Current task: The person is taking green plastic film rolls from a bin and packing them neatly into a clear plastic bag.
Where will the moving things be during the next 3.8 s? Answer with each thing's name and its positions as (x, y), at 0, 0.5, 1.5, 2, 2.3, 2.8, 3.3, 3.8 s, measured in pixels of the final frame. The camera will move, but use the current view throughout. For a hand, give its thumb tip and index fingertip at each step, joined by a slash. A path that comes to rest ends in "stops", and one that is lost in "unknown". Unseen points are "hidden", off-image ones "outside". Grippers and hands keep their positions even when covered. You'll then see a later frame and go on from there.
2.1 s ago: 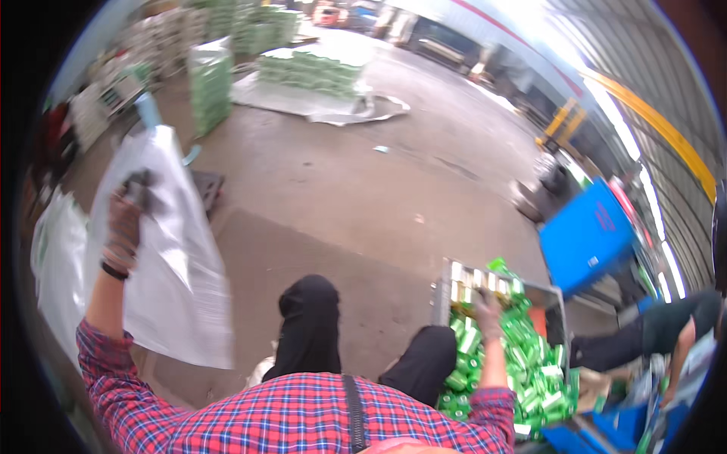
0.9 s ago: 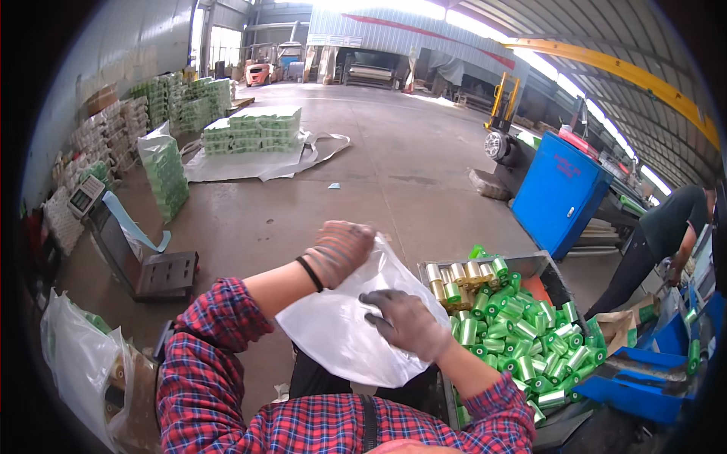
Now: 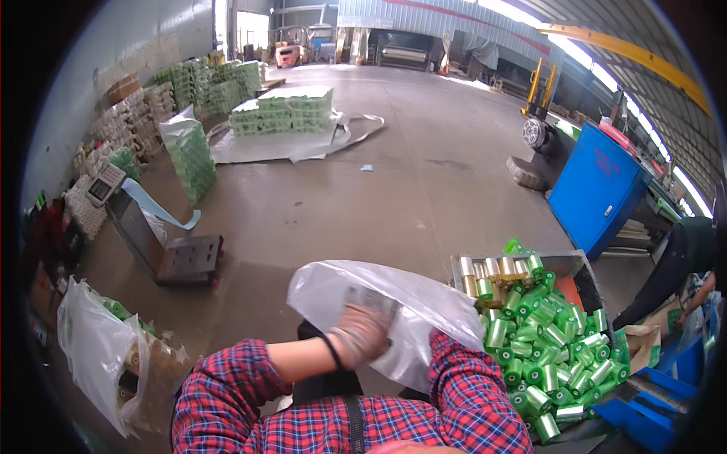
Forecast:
clear plastic bag: (384, 316) (392, 340) (390, 364) (399, 333) (385, 340) (384, 325) (390, 328) (390, 332)
green film roll: hidden hidden hidden (505, 328) (448, 315) (389, 334) (341, 346) (341, 346)
left hand: (387, 342)/(381, 314) (351, 314)/(353, 305) (364, 375)/(372, 362) (364, 352)/(372, 338) (331, 338)/(339, 322) (330, 339)/(335, 320) (332, 325)/(343, 313) (333, 324)/(340, 318)
right hand: (423, 312)/(428, 308) (406, 316)/(407, 310) (380, 337)/(374, 336) (491, 328)/(502, 330) (439, 303)/(438, 309) (324, 375)/(332, 376) (443, 273)/(452, 278) (497, 311)/(491, 313)

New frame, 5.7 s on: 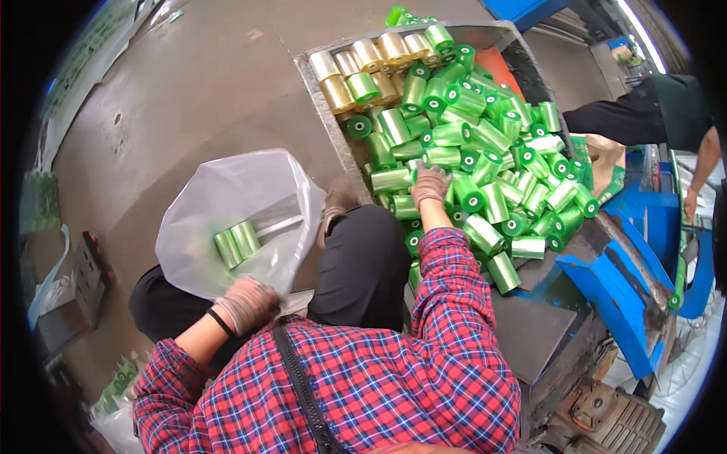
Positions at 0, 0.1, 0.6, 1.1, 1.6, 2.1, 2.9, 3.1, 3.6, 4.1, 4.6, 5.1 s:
clear plastic bag: (241, 225) (244, 235) (252, 215) (240, 234) (239, 234) (237, 223) (248, 223) (237, 226) (254, 219) (241, 224) stops
green film roll: (425, 170) (426, 164) (224, 252) (269, 212) (286, 211) (305, 211) stops
green film roll: hidden hidden hidden hidden hidden (462, 185) (262, 221) (268, 210) (316, 235) (287, 217) stops
green film roll: hidden hidden hidden hidden hidden hidden hidden hidden hidden (480, 230) (385, 167) (263, 226)
left hand: (276, 312)/(269, 306) (278, 317)/(276, 301) (245, 269)/(206, 235) (281, 231)/(264, 217) (316, 229)/(309, 228) (295, 242)/(287, 232) (279, 241)/(258, 214) (283, 215)/(262, 211) (318, 227)/(308, 221) (267, 209)/(268, 200) (366, 194)/(379, 126) (278, 229)/(259, 236)
right hand: (411, 187)/(424, 159) (419, 170)/(443, 149) (286, 196)/(318, 136) (312, 205)/(314, 172) (316, 238)/(317, 204) (455, 201)/(468, 176) (292, 204)/(309, 152) (313, 194)/(314, 168) (323, 217)/(326, 195) (477, 248)/(500, 232) (432, 185)/(440, 162) (487, 236)/(497, 233)

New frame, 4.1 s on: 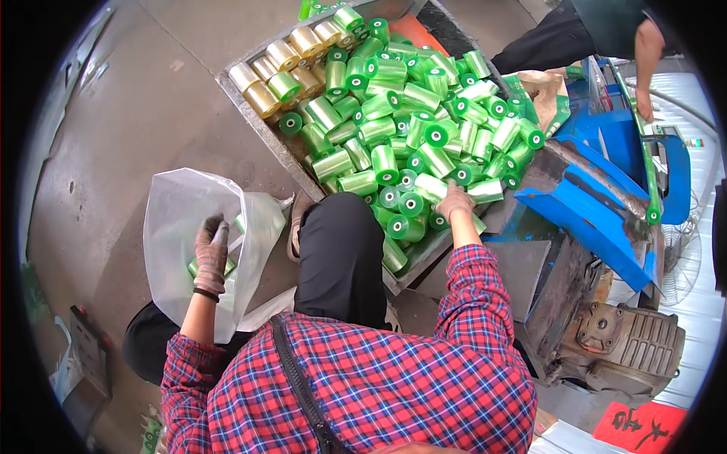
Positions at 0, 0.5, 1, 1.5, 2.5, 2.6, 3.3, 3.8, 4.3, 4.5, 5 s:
clear plastic bag: (207, 247) (207, 247) (207, 247) (208, 259) (192, 262) (205, 253) (197, 217) (200, 240) stops
green film roll: (432, 188) (313, 151) (228, 243) stops
green film roll: hidden hidden (432, 200) (231, 225) (217, 256) (217, 256) (238, 246) hidden hidden hidden (226, 258)
green film roll: hidden hidden hidden hidden hidden hidden hidden (436, 164) (374, 175) (235, 184) (257, 224)
left hand: (224, 224)/(223, 216) (303, 181)/(297, 115) (243, 243)/(228, 255) (244, 316)/(227, 311) (193, 318)/(177, 272) (211, 297)/(206, 262) (253, 255)/(237, 226) (253, 251)/(254, 234) (381, 192)/(350, 130) (248, 193)/(246, 146) (272, 216)/(250, 226)
right hand: (435, 207)/(453, 187) (363, 155)/(370, 133) (439, 192)/(449, 188) (231, 191)/(231, 201) (273, 197)/(243, 145) (274, 202)/(285, 150) (278, 212)/(267, 176) (417, 182)/(433, 171) (415, 195)/(409, 161) (406, 231)/(409, 202) (445, 191)/(426, 177)

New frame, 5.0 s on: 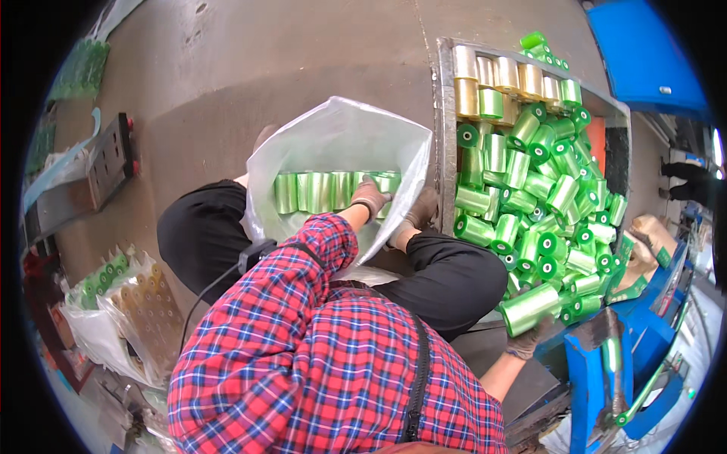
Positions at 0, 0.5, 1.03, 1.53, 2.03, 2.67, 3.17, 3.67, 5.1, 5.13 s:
clear plastic bag: (337, 176) (323, 202) (308, 195) (327, 187) (345, 194) (351, 192) (335, 200) (331, 198) (351, 177) (352, 175)
green film roll: (530, 309) (318, 187) (326, 192) (326, 192) (326, 192) (326, 192) (326, 192) (326, 192) hidden hidden
green film roll: hidden hidden hidden (468, 194) (369, 190) (360, 197) (360, 197) (360, 197) hidden hidden
left hand: (392, 195)/(363, 183) (260, 173)/(258, 151) (263, 153)/(257, 124) (318, 189)/(322, 176) (364, 282)/(375, 266) (273, 223)/(288, 163) (324, 231)/(332, 215) (329, 284)/(343, 270) (303, 169)/(314, 141) (310, 162)/(323, 134)
right hand: (545, 315)/(536, 285) (296, 178)/(323, 183) (404, 102)/(412, 108) (471, 192)/(472, 176) (358, 195)/(355, 172) (441, 225)/(446, 170) (480, 180)/(493, 184) (467, 218)/(480, 192) (469, 156)/(478, 149) (465, 162)/(478, 156)

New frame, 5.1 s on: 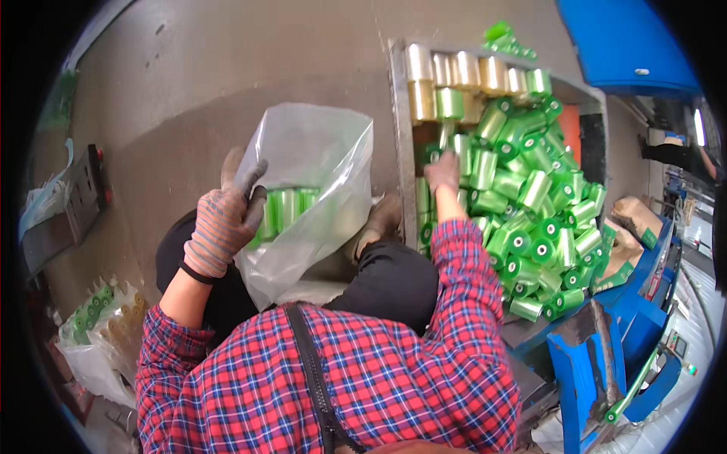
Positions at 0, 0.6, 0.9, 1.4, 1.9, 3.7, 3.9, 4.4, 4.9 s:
clear plastic bag: (302, 199) (300, 207) (310, 198) (311, 230) (308, 231) (302, 238) (302, 238) (302, 238) (302, 230)
green film roll: (441, 154) (509, 301) (316, 204) (374, 206) (366, 225) stops
green film roll: hidden hidden hidden hidden hidden (457, 178) (518, 158) (516, 169) (512, 246)
left hand: (253, 195)/(263, 165) (372, 302)/(366, 251) (329, 305)/(326, 298) (340, 272)/(336, 265) (222, 248)/(205, 183) (141, 236)/(139, 222) (139, 242)/(137, 229) (152, 243)/(146, 233) (277, 307)/(273, 256)
right hand: (431, 165)/(445, 157) (556, 301)/(520, 256) (289, 194)/(333, 195) (355, 205)/(392, 192) (394, 253)/(404, 208) (466, 185)/(476, 191) (499, 146)/(514, 153) (507, 159)/(522, 153) (533, 250)/(507, 215)

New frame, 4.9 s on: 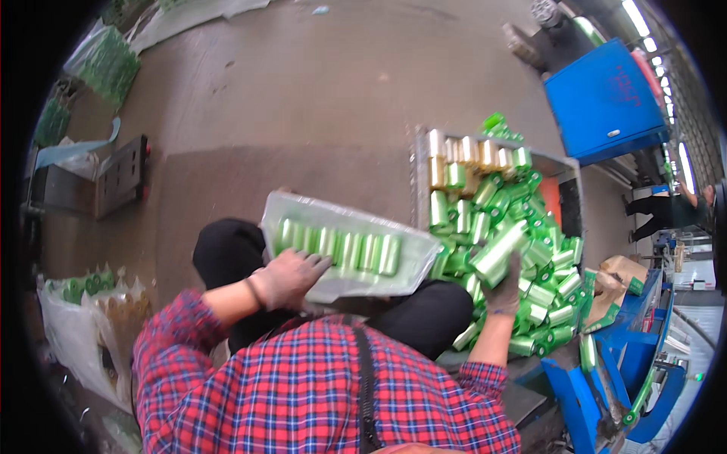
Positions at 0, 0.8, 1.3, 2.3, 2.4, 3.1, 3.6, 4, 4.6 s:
clear plastic bag: (346, 247) (346, 247) (343, 248) (343, 248) (343, 248) (337, 239) (335, 242) (340, 238) (342, 227)
green film roll: (500, 252) (314, 241) (314, 241) (314, 241) (314, 241) (314, 241) hidden hidden hidden
green film roll: hidden hidden (468, 261) (340, 249) (338, 250) (330, 247) hidden hidden hidden
green film roll: hidden hidden hidden (385, 255) (370, 250) (360, 246) hidden hidden hidden
left hand: (318, 302)/(323, 259) (321, 309)/(320, 297) (420, 246)/(438, 222) (359, 272)/(349, 260) (353, 282)/(349, 272) (256, 230)/(256, 213) (230, 222)/(238, 225) (259, 218)/(260, 218) (254, 217)/(257, 212)
right hand: (516, 257)/(495, 240) (413, 216)/(416, 208) (463, 267)/(477, 252) (387, 252)/(390, 241) (359, 249)/(368, 238) (422, 251)/(441, 231) (443, 237)/(438, 236) (446, 223)/(448, 230) (425, 233)/(422, 228)

